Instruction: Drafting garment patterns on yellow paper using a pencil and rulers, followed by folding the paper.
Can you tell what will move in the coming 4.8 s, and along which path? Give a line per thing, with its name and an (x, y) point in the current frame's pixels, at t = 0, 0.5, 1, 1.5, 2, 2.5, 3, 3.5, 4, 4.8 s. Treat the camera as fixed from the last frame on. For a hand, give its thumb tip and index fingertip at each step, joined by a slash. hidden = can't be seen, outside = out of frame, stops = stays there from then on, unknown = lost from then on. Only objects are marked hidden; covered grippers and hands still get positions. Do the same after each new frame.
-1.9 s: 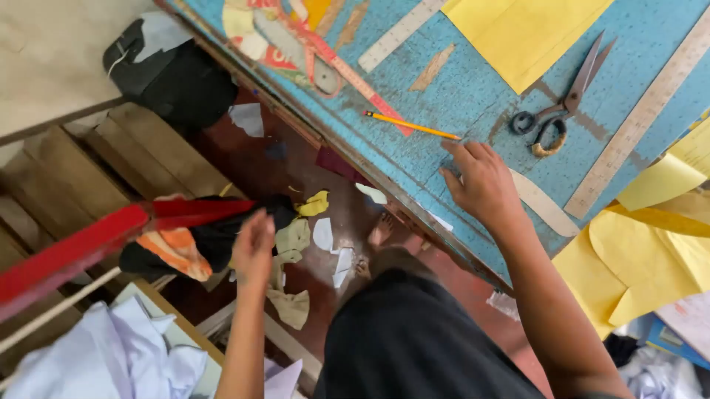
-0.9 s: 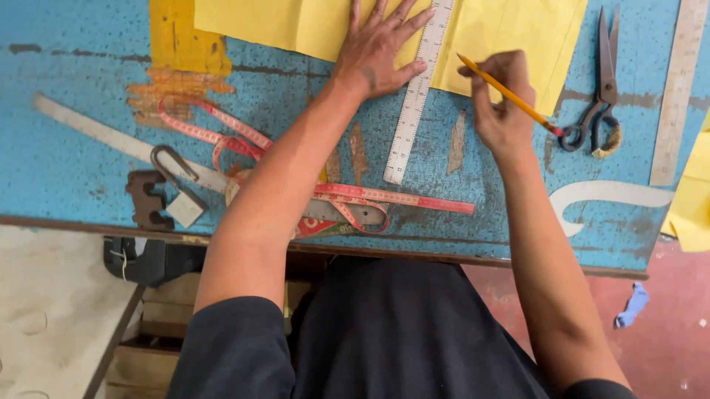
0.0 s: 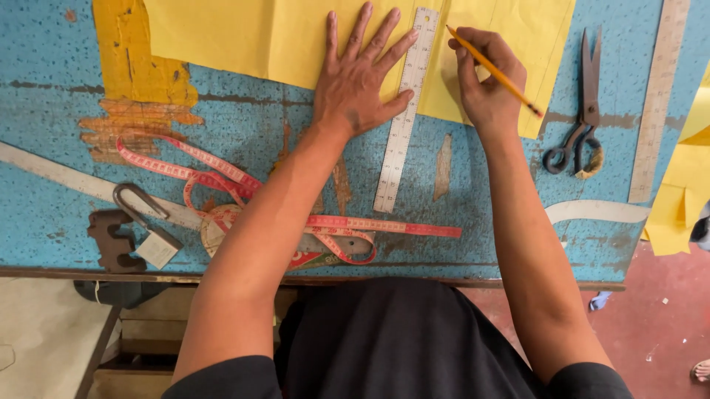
yellow pencil: (495, 71) (509, 19) (502, 20) (517, 110) (528, 135) (576, 146) (605, 139) (607, 141) (607, 133) (607, 101)
short straight metal ruler: (405, 111) (405, 110) (405, 109) (405, 110) (445, 118) (485, 112) (491, 112) (492, 107) (496, 96) (495, 106)
left hand: (412, 92)/(415, 28) (412, 91)/(416, 25) (410, 91)/(416, 25) (412, 92)/(415, 25) (466, 102)/(473, 36) (503, 94)/(483, 31) (510, 96)/(485, 26) (516, 94)/(481, 27) (519, 93)/(499, 16) (520, 92)/(500, 20)
right hand: (461, 46)/(458, 33) (460, 10)/(452, 10) (456, 12)/(448, 11) (499, 82)/(491, 70) (509, 113)/(512, 85) (558, 129)/(562, 100) (586, 124)/(589, 93) (585, 124)/(592, 95) (588, 114)/(588, 83) (585, 85)/(585, 67)

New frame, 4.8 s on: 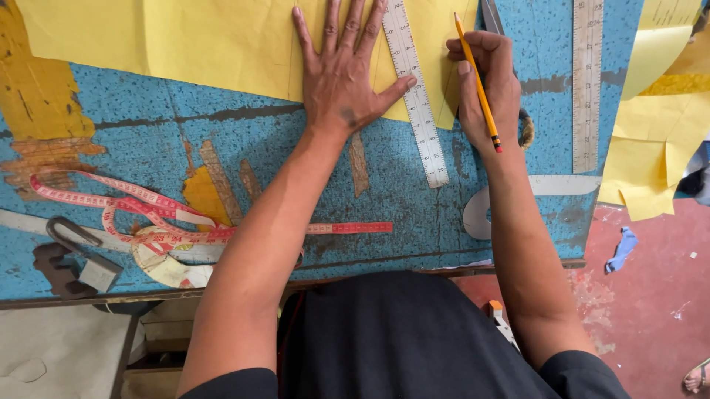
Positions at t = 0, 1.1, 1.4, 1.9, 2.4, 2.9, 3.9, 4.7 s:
yellow pencil: (478, 83) (443, 39) (430, 25) (436, 36) (438, 39) (500, 183) (380, 110) (382, 123)
short straight metal ruler: (414, 89) (411, 78) (411, 77) (413, 86) (414, 87) (415, 88) (335, 89) (338, 90)
yellow paper pattern piece: (255, 42) (255, 42) (255, 42) (255, 42) (255, 42) (266, 48) (232, 64) (155, 57)
left hand: (419, 75)/outside (416, 74)/outside (417, 75)/outside (420, 74)/outside (418, 73)/outside (421, 81)/outside (342, 91)/(292, 14) (343, 94)/(294, 14)
right hand: (461, 64)/(467, 42) (429, 26)/(425, 2) (414, 16)/outside (421, 17)/(414, 4) (422, 16)/outside (467, 171)/(456, 165) (362, 106)/(358, 77) (353, 108)/(350, 97)

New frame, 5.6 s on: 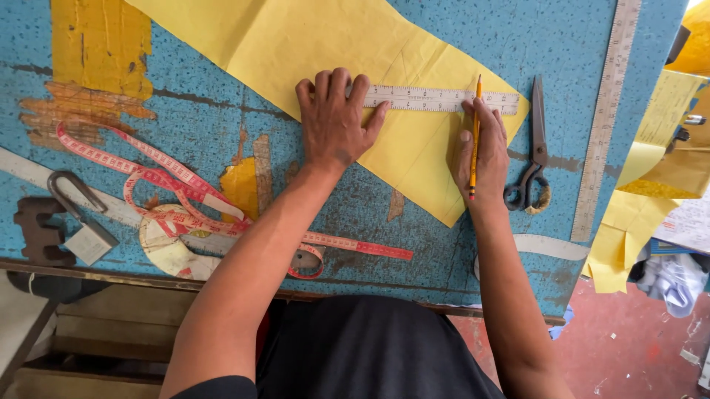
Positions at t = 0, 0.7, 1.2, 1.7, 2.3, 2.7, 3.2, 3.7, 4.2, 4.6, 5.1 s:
yellow pencil: (476, 135) (475, 138) (475, 97) (552, 101) (516, 85) (538, 158) (493, 283) (539, 259) (485, 271) (484, 279) (542, 291)
short straight metal ruler: (430, 100) (430, 99) (429, 99) (446, 101) (506, 19) (540, 55) (558, 42) stops
yellow paper pattern piece: (316, 55) (316, 55) (316, 55) (316, 55) (334, 80) (310, 140) stops
white French curve ruler: (530, 244) (530, 244) (530, 244) (530, 244) (530, 244) (530, 244) (530, 244) (530, 244) (530, 244) (532, 334) (561, 268)
left hand: (386, 103)/(358, 90) (387, 105)/(357, 87) (387, 107)/(357, 84) (390, 108)/(360, 87) (326, 101)/(299, 69) (281, 193)/(262, 164) (256, 272)/(252, 255) (405, 243)/(404, 209) (455, 285)/(456, 242) (462, 291)/(456, 268) (422, 217)/(436, 216)
right hand: (468, 132)/(476, 102) (468, 132)/(477, 103) (444, 91)/(431, 84) (530, 101)/(514, 105) (508, 78)/(536, 60) (535, 139)/(533, 125) (470, 274)/(477, 255) (512, 262)/(534, 251) (460, 271)/(481, 264) (464, 271)/(484, 274) (528, 271)/(535, 262)

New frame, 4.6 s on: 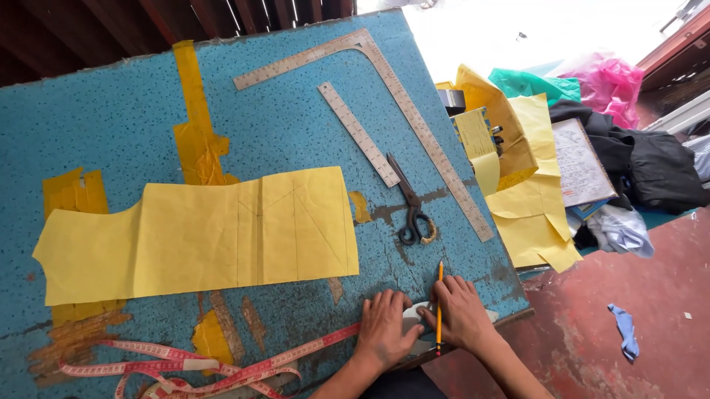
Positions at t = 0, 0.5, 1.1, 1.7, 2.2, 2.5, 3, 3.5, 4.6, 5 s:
yellow pencil: (439, 308) (466, 288) (383, 284) (375, 282) (382, 292) (375, 272) (376, 264) (380, 256) (367, 244) (357, 244)
white French curve ruler: (419, 313) (328, 244) (317, 235) (325, 234) (327, 238) (325, 235) (326, 237) (324, 236) (321, 233) (320, 232)
left hand: (423, 326)/(407, 310) (324, 277)/(328, 271) (326, 256)/(308, 227) (337, 261)/(313, 224) (336, 263)/(315, 225) (335, 261)/(312, 224) stops
right hand: (420, 310)/(437, 304) (448, 280)/(448, 270) (372, 278)/(362, 257) (363, 277)/(355, 261) (360, 281)/(353, 278) (360, 264)/(353, 254) (356, 256)/(351, 249) (359, 248)/(349, 249) (348, 238)/(338, 238) (339, 237)/(332, 232)

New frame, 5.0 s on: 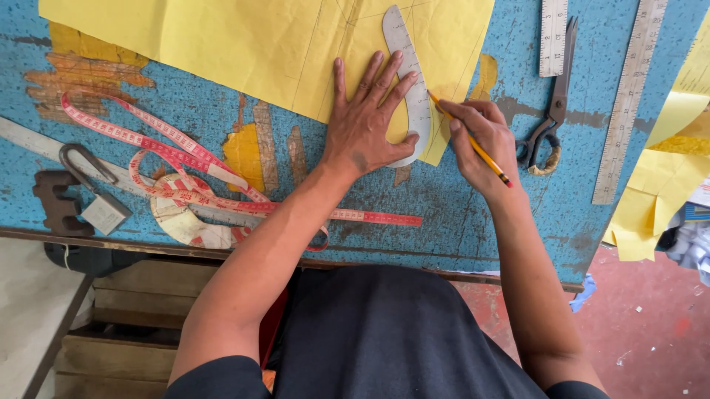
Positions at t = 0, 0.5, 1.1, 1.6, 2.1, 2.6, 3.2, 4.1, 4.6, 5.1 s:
yellow pencil: (470, 139) (471, 140) (460, 131) (459, 116) (450, 95) (450, 99) (448, 81) (436, 172) (444, 216) (519, 243)
white French curve ruler: (415, 91) (414, 89) (414, 86) (414, 84) (413, 94) (410, 91) (411, 88) (434, 122) (487, 200) (487, 200)
left hand: (417, 137)/(416, 71) (413, 138)/(416, 71) (409, 138)/(415, 71) (408, 138)/(413, 68) (418, 87)/(404, 19) (413, 85)/(406, 8) (411, 85)/(406, 7) (335, 40)/outside unknown
right hand: (454, 119)/(442, 103) (457, 119)/(444, 105) (447, 113)/(436, 93) (442, 96)/(433, 78) (436, 73)/(426, 55) (437, 77)/(429, 55) (433, 58)/(423, 40) (419, 158)/(425, 134) (438, 197)/(460, 176) (519, 215)/(537, 202)

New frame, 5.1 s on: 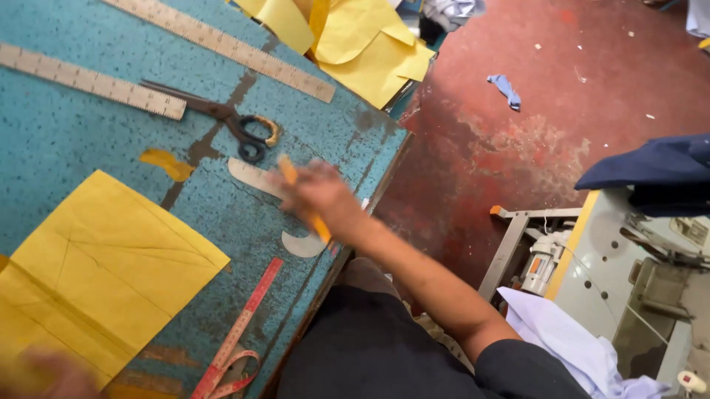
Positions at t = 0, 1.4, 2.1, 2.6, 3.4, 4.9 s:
yellow pencil: (306, 203) (213, 283) (238, 313) (474, 149) (423, 26) (432, 17)
yellow paper pattern piece: hidden (80, 300) (158, 236) (221, 220) (443, 53) (413, 11)
right hand: (277, 196)/(269, 179) (198, 293)/(179, 278) (215, 284)/(194, 271) (457, 148)/(440, 158) (418, 27)/(419, 34) (436, 30)/(439, 33)

